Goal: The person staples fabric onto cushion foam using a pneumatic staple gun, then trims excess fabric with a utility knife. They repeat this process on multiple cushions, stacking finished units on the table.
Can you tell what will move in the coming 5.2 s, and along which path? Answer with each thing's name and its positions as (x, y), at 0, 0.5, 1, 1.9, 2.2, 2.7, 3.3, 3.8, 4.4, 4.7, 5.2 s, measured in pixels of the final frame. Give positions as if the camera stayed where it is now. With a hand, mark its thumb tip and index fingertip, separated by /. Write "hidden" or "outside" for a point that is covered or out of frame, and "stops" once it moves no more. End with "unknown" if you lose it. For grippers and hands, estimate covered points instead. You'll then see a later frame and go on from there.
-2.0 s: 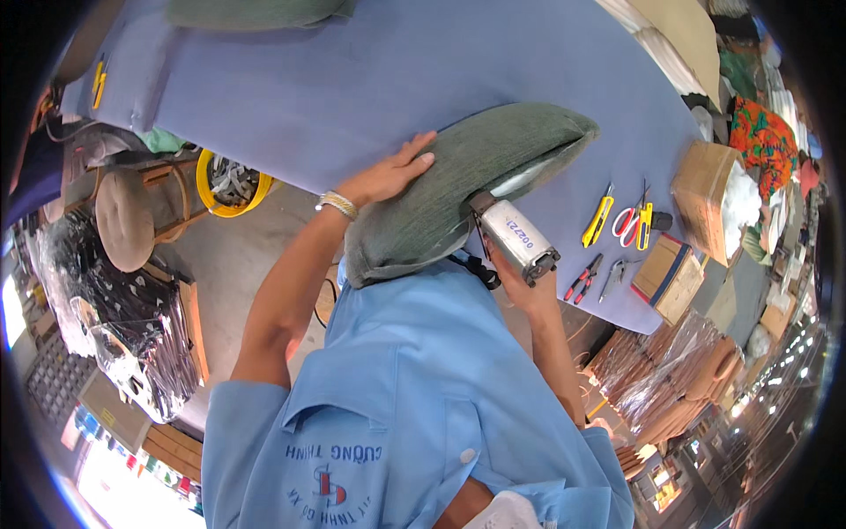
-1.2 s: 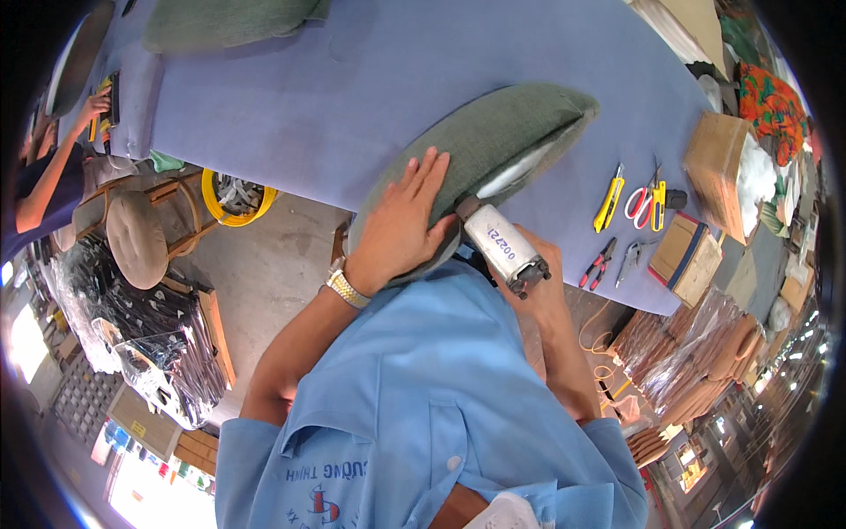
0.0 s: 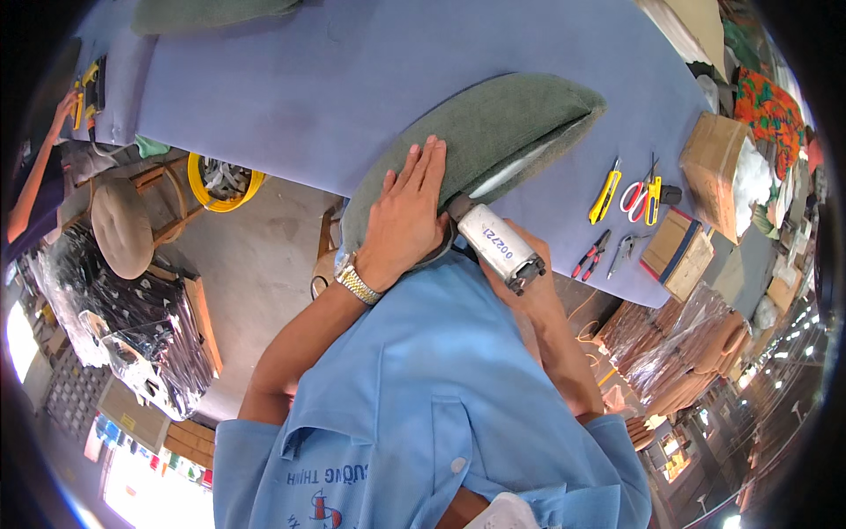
green fabric cushion with white lining: (472, 152) (472, 152) (466, 144) (481, 109) (520, 108) (496, 137) (500, 134) (516, 127) (513, 133) stops
silver pneumatic staple gun: (498, 245) (492, 253) (484, 221) (469, 174) (530, 155) (544, 194) (526, 197) (513, 211) (514, 228) stops
left hand: (434, 214)/(438, 143) (432, 213)/(434, 141) (428, 221)/(439, 134) (484, 117)/(483, 80) (546, 104)/(542, 74) (472, 112)/(466, 92) (465, 147)/(470, 112) (467, 189)/(461, 116) (461, 196)/(460, 126) stops
right hand: (479, 261)/(481, 238) (476, 270)/(480, 245) (466, 241)/(475, 222) (455, 201)/(471, 184) (511, 172)/(523, 160) (518, 208)/(520, 194) (503, 213)/(513, 184) (498, 239)/(510, 193) (503, 265)/(508, 210) stops

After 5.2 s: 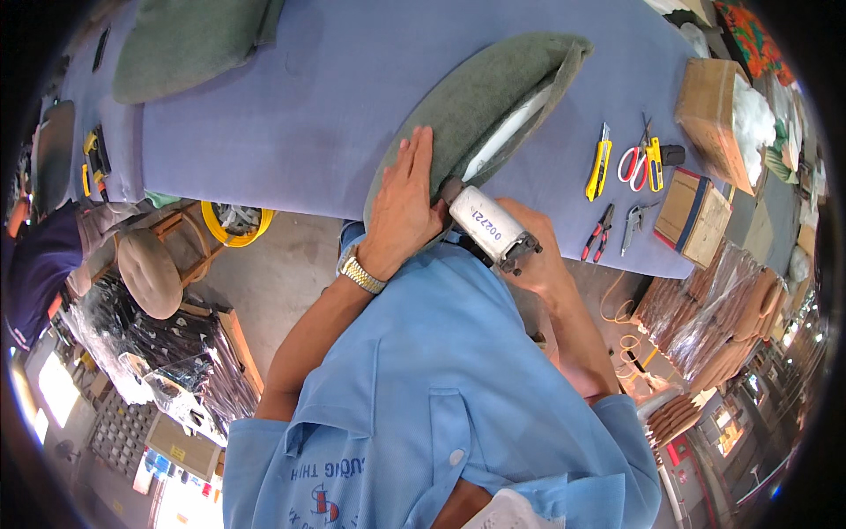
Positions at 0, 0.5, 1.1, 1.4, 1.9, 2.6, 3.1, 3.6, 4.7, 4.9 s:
silver pneumatic staple gun: (490, 225) (499, 230) (489, 207) (487, 206) (499, 203) (482, 242) (478, 245) (477, 248) (455, 255) (424, 252)
left hand: (440, 197)/(423, 128) (449, 201)/(437, 135) (458, 214)/(449, 125) (451, 207)/(422, 135) (443, 209)/(418, 144) (429, 213)/(406, 147) (431, 218)/(408, 150) (433, 218)/(410, 149) (408, 224)/(399, 172) (405, 225)/(382, 178)
right hand: (485, 263)/(480, 208) (489, 261)/(487, 218) (478, 231)/(487, 205) (473, 227)/(482, 206) (488, 233)/(493, 208) (471, 258)/(472, 227) (466, 266)/(468, 231) (464, 272)/(464, 233) (443, 268)/(446, 236) (423, 279)/(428, 236)

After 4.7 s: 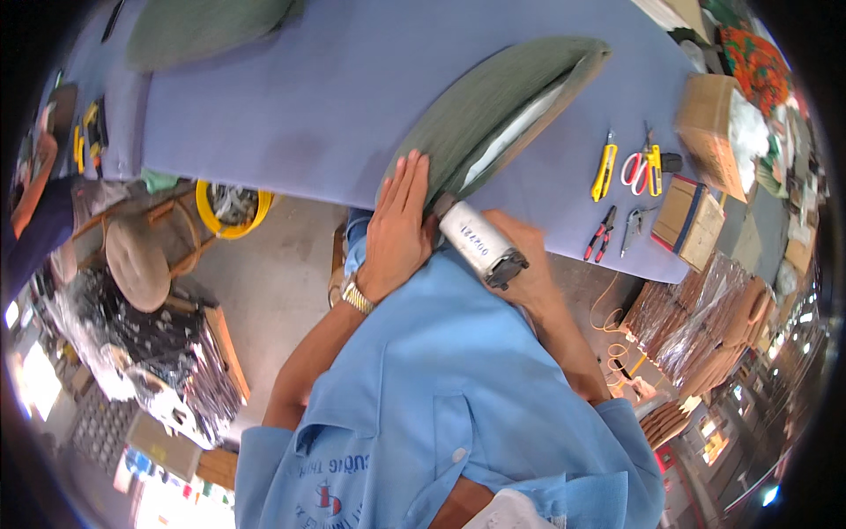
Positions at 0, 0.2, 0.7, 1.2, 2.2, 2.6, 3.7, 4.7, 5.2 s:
green fabric cushion with white lining: (486, 122) (486, 106) (473, 107) (469, 73) (486, 82) (473, 94) (463, 80) (475, 89) (480, 91)
silver pneumatic staple gun: (478, 242) (447, 238) (444, 209) (396, 156) (428, 135) (422, 154) (418, 161) (407, 188) (409, 171)
left hand: (427, 211)/(423, 158) (425, 212)/(405, 163) (406, 213)/(380, 160) (364, 161)/(353, 104) (376, 135)/(390, 92) (375, 138)/(404, 77) (364, 143)/(374, 77) (367, 155)/(379, 94) (373, 157)/(379, 107)
right hand: (465, 255)/(469, 223) (444, 266)/(452, 222) (443, 231)/(448, 211) (389, 179)/(401, 151) (403, 154)/(431, 129) (394, 172)/(420, 151) (389, 173)/(407, 149) (390, 209)/(414, 168) (388, 187)/(410, 166)

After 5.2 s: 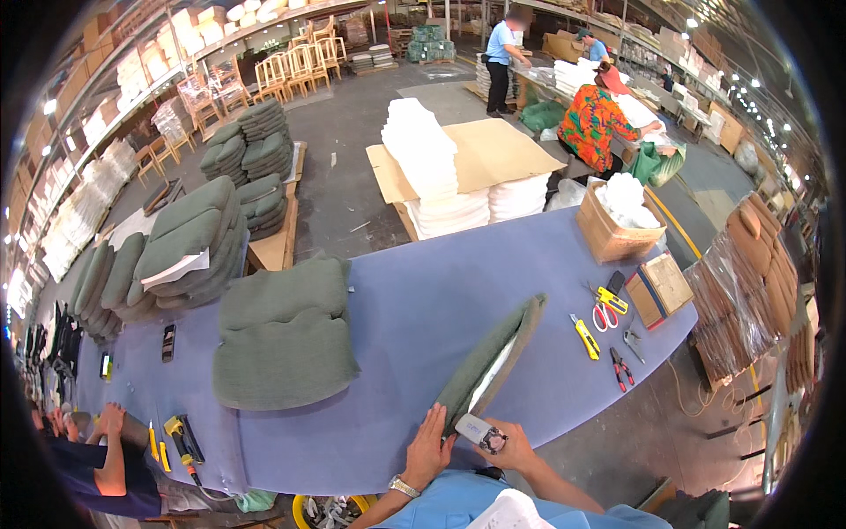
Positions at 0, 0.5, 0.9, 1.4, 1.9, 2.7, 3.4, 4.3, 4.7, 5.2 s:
green fabric cushion with white lining: (489, 366) (484, 371) (482, 372) (476, 378) (473, 371) (478, 371) (483, 377) (484, 380) (482, 383) (487, 378)
silver pneumatic staple gun: (480, 432) (474, 435) (472, 438) (493, 425) (456, 428) (458, 430) (471, 441) (478, 442) (515, 445) (550, 386)
left hand: (454, 437)/(442, 407) (457, 437)/(451, 410) (462, 436)/(450, 405) (465, 437)/(454, 408) (451, 429)/(434, 403) (448, 435)/(431, 402) (445, 447)/(435, 406) (448, 454)/(434, 412) (466, 441)/(450, 404) (470, 447)/(453, 410)
right hand: (474, 448)/(479, 430) (475, 452)/(479, 430) (480, 445)/(486, 428) (498, 429)/(517, 406) (475, 440)/(475, 424) (467, 448)/(470, 433) (479, 459)/(478, 444) (483, 466)/(480, 451) (528, 452)/(534, 435) (555, 357)/(552, 355)

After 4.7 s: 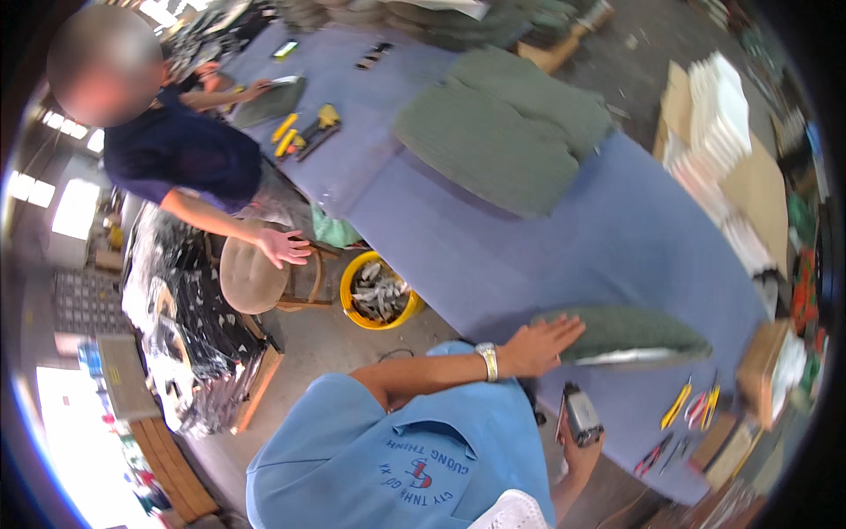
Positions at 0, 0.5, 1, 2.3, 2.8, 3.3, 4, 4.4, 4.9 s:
green fabric cushion with white lining: (615, 337) (618, 337) (606, 339) (633, 278) (614, 277) (605, 308) (595, 302) stops
silver pneumatic staple gun: (580, 414) (638, 394) hidden (649, 394) stops
left hand: (551, 362)/(579, 323) (544, 368)/(572, 328) (542, 381)/(546, 333) (634, 319)/(610, 253) (607, 307)/(599, 305) (599, 319)/(588, 320) (587, 319)/(579, 318) (590, 339)/(577, 340) (575, 341)/(563, 342)
right hand: (565, 422)/(582, 415) (657, 384)/(655, 379) (686, 345)/(681, 339) (578, 377)/(560, 385) (632, 322)/(629, 308) (615, 328)/(630, 306) (608, 279)/(634, 251) (608, 288)/(636, 259) (601, 288)/(628, 259)

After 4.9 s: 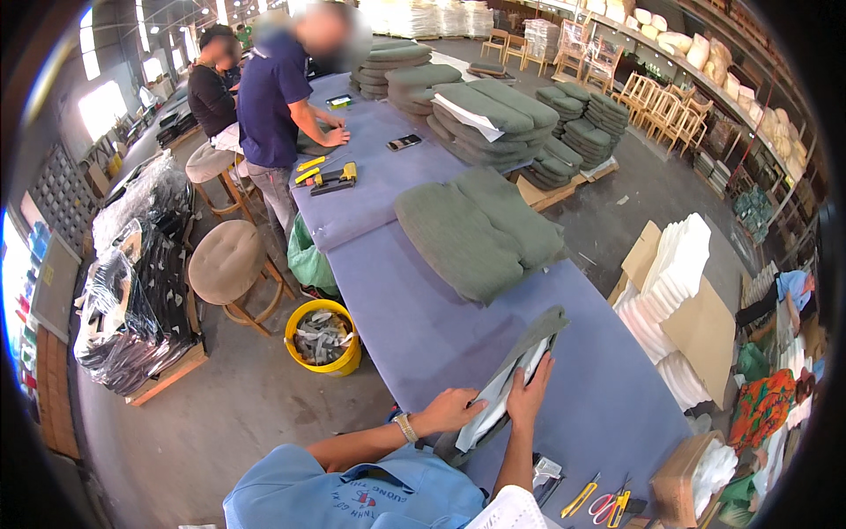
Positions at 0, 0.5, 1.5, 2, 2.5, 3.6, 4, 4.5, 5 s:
yellow utility knife: (579, 497) (579, 497) (572, 501) (577, 444) (596, 374) (575, 347) (572, 348) (573, 352) (575, 357)
left hand: (485, 402)/(475, 405) (455, 398)/(440, 399) (545, 312)/(553, 293) (557, 325)/(566, 317) (556, 322)/(550, 313) (544, 315)/(539, 317) stops
right hand: (520, 371)/(549, 353) (527, 436)/(534, 428) (570, 498)/(580, 503) (585, 443)/(585, 431) (583, 361)/(588, 353) (557, 339)/(572, 327) (556, 340)/(568, 328) (555, 345)/(567, 332) (556, 350)/(569, 337)

